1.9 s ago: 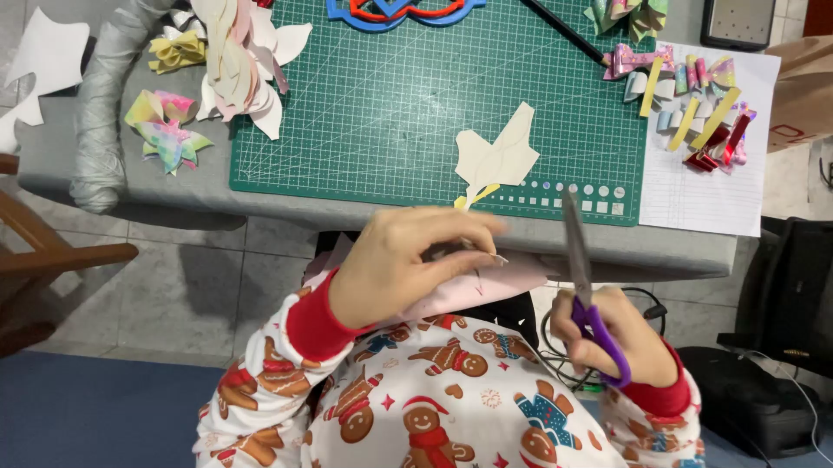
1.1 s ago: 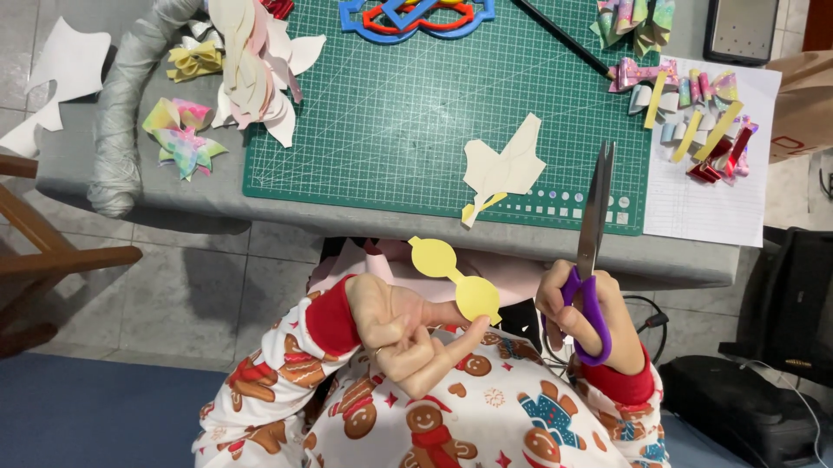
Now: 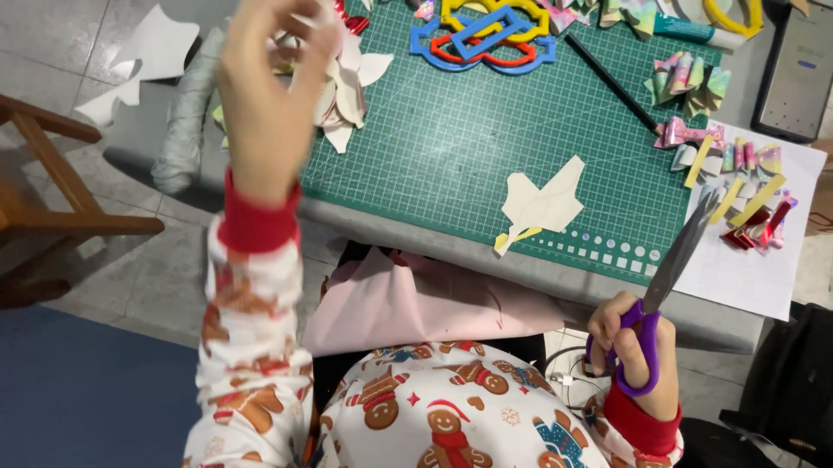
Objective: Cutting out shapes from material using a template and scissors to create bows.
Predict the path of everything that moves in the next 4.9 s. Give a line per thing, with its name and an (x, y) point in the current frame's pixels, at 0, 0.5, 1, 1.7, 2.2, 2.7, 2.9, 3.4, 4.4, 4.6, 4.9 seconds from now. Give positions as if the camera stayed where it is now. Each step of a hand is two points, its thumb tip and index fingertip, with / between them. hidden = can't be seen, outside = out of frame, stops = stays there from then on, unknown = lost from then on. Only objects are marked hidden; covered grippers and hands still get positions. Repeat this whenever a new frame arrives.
purple-handled scissors: (649, 303) (645, 301) (642, 300) (652, 307) (650, 306) (641, 236) (661, 231) (540, 316) (552, 287) stops
yellow two-lobed bow cutout with cream back: (408, 153) (348, 79) stops
cream material piece with traced outline: (541, 203) (541, 203) (541, 203) (546, 203) (547, 167) (537, 174) (525, 198) (513, 184) (519, 208) stops
right hand: (620, 327)/(607, 335) (607, 325)/(604, 330) (604, 324)/(604, 331) (614, 324)/(605, 335) (609, 322)/(603, 332) (574, 244)/(587, 234) (595, 231)/(601, 222) (513, 358)/(519, 347) (515, 314)/(521, 313) (517, 313)/(524, 316) (512, 313)/(524, 324)

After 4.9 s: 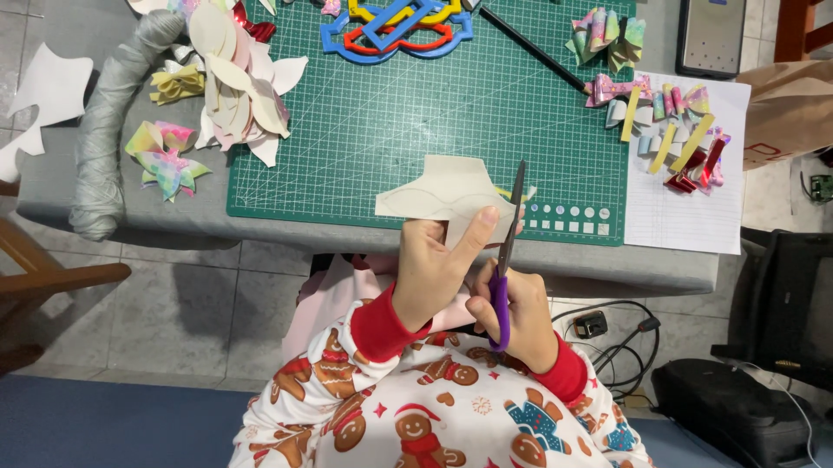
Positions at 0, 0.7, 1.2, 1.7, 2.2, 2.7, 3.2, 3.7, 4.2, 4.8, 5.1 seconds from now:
purple-handled scissors: (502, 266) (622, 282) (574, 254) (599, 229) (502, 297) (509, 281) (513, 282) stops
cream material piece with traced outline: (448, 196) (530, 235) (489, 184) (516, 196) (485, 169) (517, 177) (525, 177) (518, 181) stops
left hand: (495, 219)/(496, 213) (519, 269)/(475, 260) (482, 225)/(481, 207) (499, 243)/(502, 222) (483, 210)/(486, 197) (499, 230)/(499, 221) (502, 235)/(504, 230) (511, 241)/(508, 244) (518, 233)/(498, 267) (514, 236)/(503, 250) (517, 228)/(506, 255)
right hand: (466, 301)/(483, 308) (595, 309)/(573, 308) (521, 266)/(540, 282) (523, 233)/(558, 250) (479, 341)/(488, 325) (477, 329)/(487, 304) (478, 327)/(491, 307) (485, 328)/(484, 309) (486, 327)/(482, 307) (483, 321)/(487, 314) (487, 320)/(485, 304)

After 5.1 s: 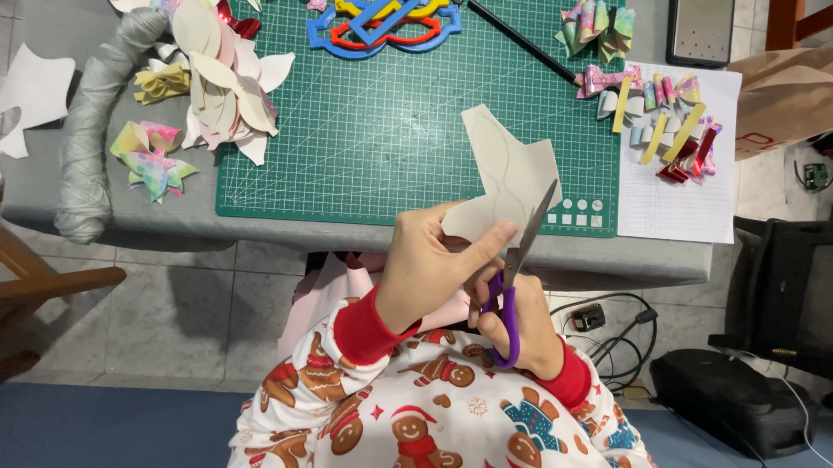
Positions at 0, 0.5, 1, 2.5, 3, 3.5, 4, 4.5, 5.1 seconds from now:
purple-handled scissors: (510, 277) (511, 274) (508, 277) (515, 278) (519, 282) (523, 282) stops
cream material piece with traced outline: (508, 182) (506, 180) (504, 182) (515, 210) (515, 213) (517, 216) (521, 224) stops
left hand: (506, 226)/(496, 253) (507, 224)/(489, 255) (505, 231)/(494, 236) (492, 233)/(495, 245) (488, 242)/(489, 246) (486, 241)/(489, 240) (490, 245)/(493, 251) (492, 251)/(494, 242) (488, 234)/(495, 238)
right hand: (479, 319)/(478, 303) (479, 312)/(482, 304) (477, 322)/(486, 311) (488, 334)/(491, 309) (494, 334)/(504, 318) (498, 338)/(519, 325) (504, 338)/(512, 312) (508, 337)/(529, 317) (505, 330)/(524, 319)

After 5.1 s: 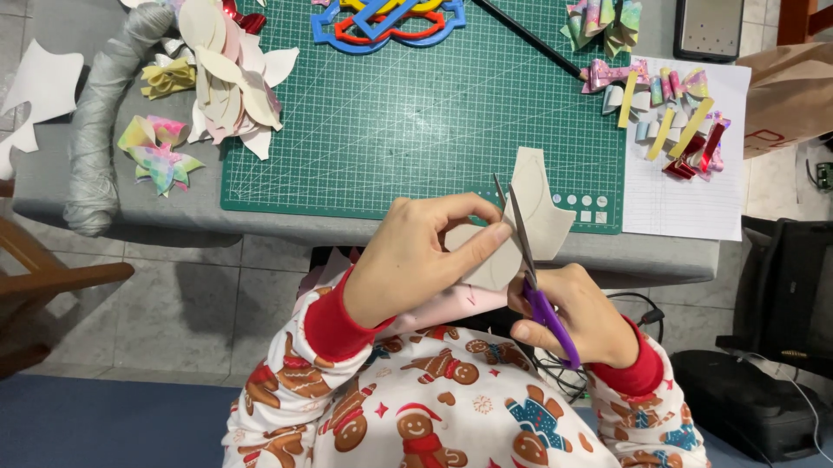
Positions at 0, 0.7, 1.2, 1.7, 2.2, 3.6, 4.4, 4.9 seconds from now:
purple-handled scissors: (531, 278) (518, 274) (516, 272) (515, 273) (518, 267) (520, 267) (518, 274) (515, 277)
cream material piece with traced outline: (522, 226) (513, 232) (510, 230) (510, 231) (517, 236) (509, 251) (501, 254) (498, 257)
left hand: (492, 233)/(498, 236) (496, 232)/(503, 242) (497, 229)/(501, 239) (502, 215)/(498, 221) (505, 221)/(500, 232) (506, 224)/(496, 245) (495, 231)/(486, 249) (498, 229)/(486, 249)
right hand: (508, 329)/(528, 318) (477, 307)/(488, 311) (478, 300)/(492, 311) (476, 297)/(488, 317) (463, 304)/(469, 314) (475, 301)/(479, 319) (482, 318)/(489, 331) (483, 314)/(487, 326)

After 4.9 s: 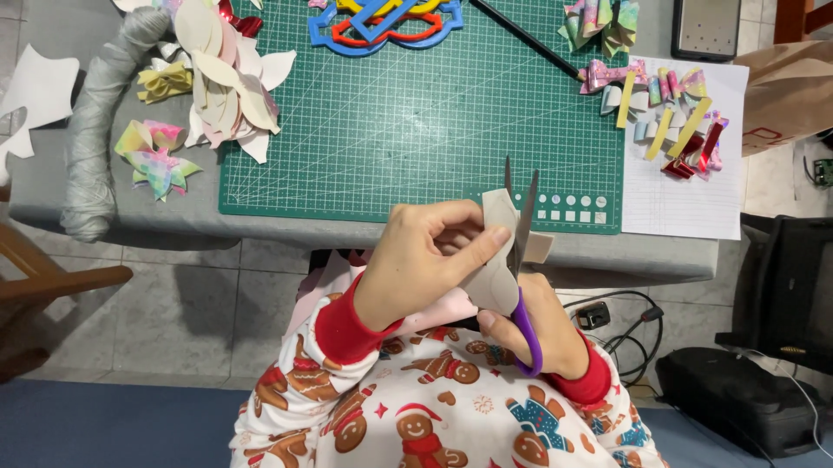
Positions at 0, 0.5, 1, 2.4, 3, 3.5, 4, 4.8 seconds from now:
left hand: (498, 228)/(486, 248) (493, 236)/(480, 252) (487, 232)/(486, 241) (492, 237)/(495, 246) (489, 242)/(494, 248) (491, 239)/(495, 246) (494, 235)/(500, 242) (512, 240)/(509, 242)
right hand: (483, 314)/(487, 325) (484, 316)/(496, 331) (487, 322)/(502, 335) (486, 323)/(496, 315) (493, 323)/(507, 326) (495, 321)/(513, 325) (492, 322)/(485, 323) (492, 306)/(491, 322)

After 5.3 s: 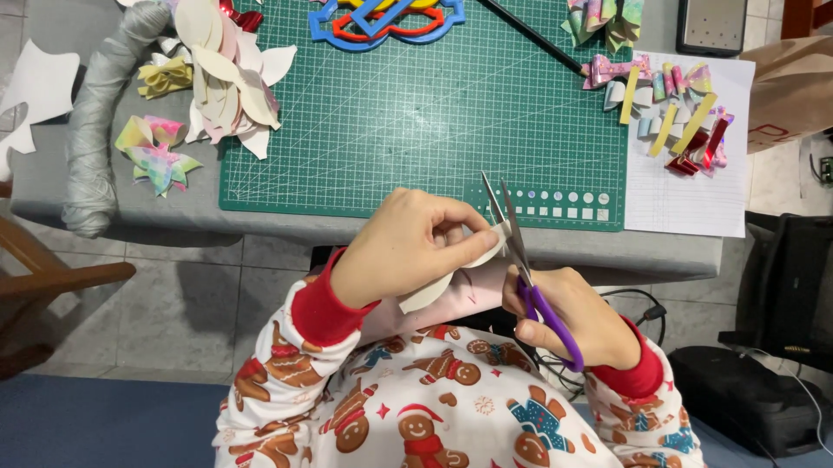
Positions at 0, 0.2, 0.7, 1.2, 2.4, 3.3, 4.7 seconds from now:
purple-handled scissors: (526, 276) (526, 280) (529, 286) (601, 264) (579, 230) (509, 274) (514, 276)
cream material piece with traced outline: (456, 268) (453, 271) (453, 274) (455, 268) (492, 197) (498, 165) (500, 194)
left hand: (482, 236)/(486, 244) (480, 239)/(483, 247) (481, 246)/(484, 253) (484, 249)/(481, 253) (493, 222)/(491, 217) (487, 219)/(485, 221) (503, 230)/(498, 235)
right hand: (511, 331)/(526, 320) (515, 335)/(531, 323) (514, 338)/(539, 336) (549, 311)/(570, 309) (511, 238)/(543, 256) (481, 321)/(495, 301) (490, 321)/(484, 306)

